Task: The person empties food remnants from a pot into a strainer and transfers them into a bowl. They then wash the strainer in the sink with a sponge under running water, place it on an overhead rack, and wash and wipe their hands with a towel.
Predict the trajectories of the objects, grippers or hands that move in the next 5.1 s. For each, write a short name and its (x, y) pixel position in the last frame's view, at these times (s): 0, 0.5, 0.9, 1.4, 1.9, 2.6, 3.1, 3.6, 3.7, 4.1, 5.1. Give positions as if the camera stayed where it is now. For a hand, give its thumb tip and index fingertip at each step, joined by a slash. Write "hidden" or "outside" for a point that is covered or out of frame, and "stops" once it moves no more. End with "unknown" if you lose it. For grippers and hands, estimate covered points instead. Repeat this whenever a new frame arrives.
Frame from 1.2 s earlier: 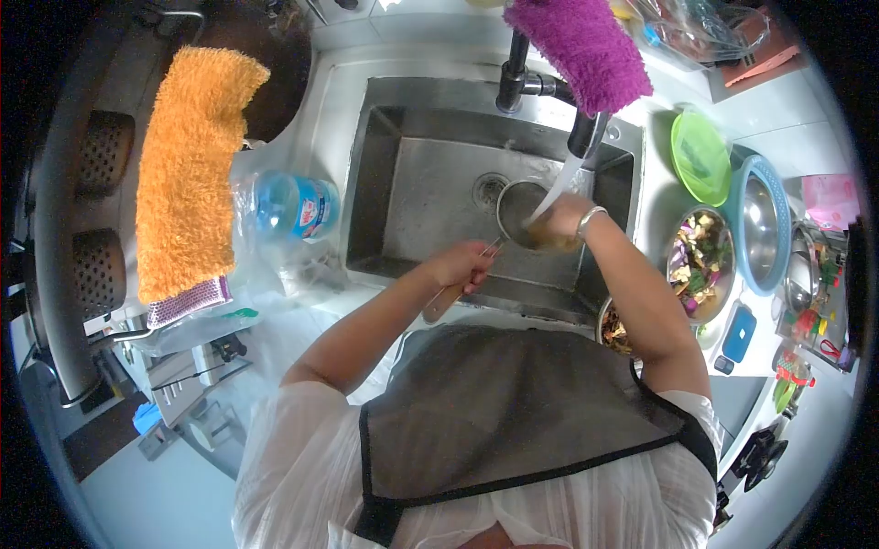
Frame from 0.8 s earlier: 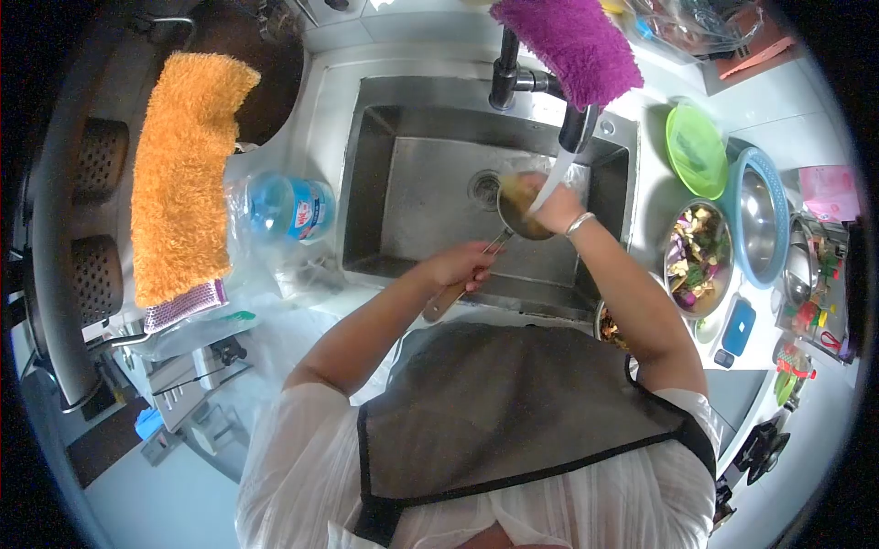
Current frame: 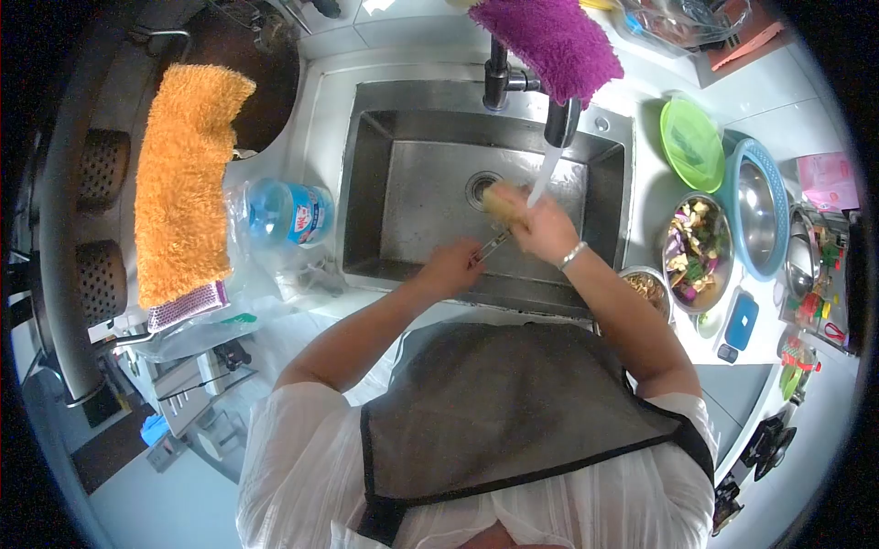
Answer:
mesh strainer with wooden handle: (511, 222) (526, 229) (515, 219) (519, 217) (507, 196) (525, 227) (528, 207) (508, 208) (506, 213) (514, 187) (419, 191)
yellow sponge: (503, 205) (513, 173) (504, 199) (532, 186) (540, 220) (547, 235) (552, 245) stops
black faucet handle: (534, 81) (534, 81) (534, 81) (534, 81) (534, 81) hidden hidden hidden (563, 100) (554, 96) (535, 87)
left hand: (480, 266)/(473, 258) (475, 273)/(469, 264) (492, 259)/(481, 250) (480, 268)/(474, 261) (474, 256)/(467, 251) (548, 197)/(553, 201) (543, 197)/(546, 207) (475, 252)/(476, 258) (463, 259)/(463, 265) (456, 244)/(456, 253) (396, 221)/(390, 224)
right hand: (518, 222)/(496, 189) (518, 190)/(505, 164) (509, 227)/(506, 188) (541, 205)/(533, 173) (542, 202)/(555, 183) (529, 198)/(524, 190) (526, 139)/(531, 157) (570, 120)/(579, 97) (562, 121)/(568, 96) (571, 204)/(569, 194) (474, 309)/(474, 302)

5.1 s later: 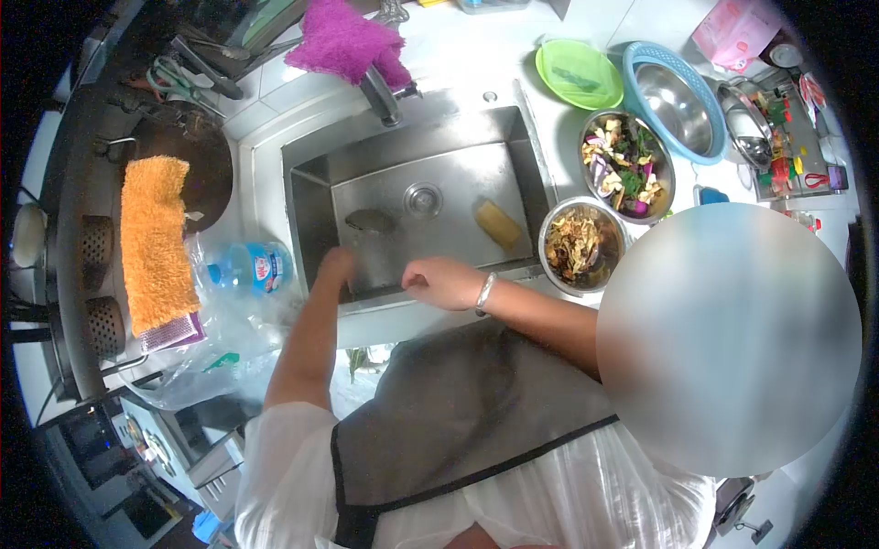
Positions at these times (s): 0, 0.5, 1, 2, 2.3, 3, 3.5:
mesh strainer with wooden handle: (367, 224) (389, 182) outside (32, 233) (32, 233) (32, 233) hidden
fluffy purple towel: (347, 47) (347, 47) (347, 47) (347, 47) (347, 47) (332, 179) (387, 288)
left hand: (349, 253)/(347, 258) (363, 253)/(366, 260) (274, 357)/(253, 328) (300, 338)/(297, 320) (318, 331)/(315, 308) (377, 198)/(375, 191) (456, 264)/(464, 250)
right hand: (411, 290)/(411, 285) (399, 273)/(397, 259) (79, 362)/(135, 333) unknown

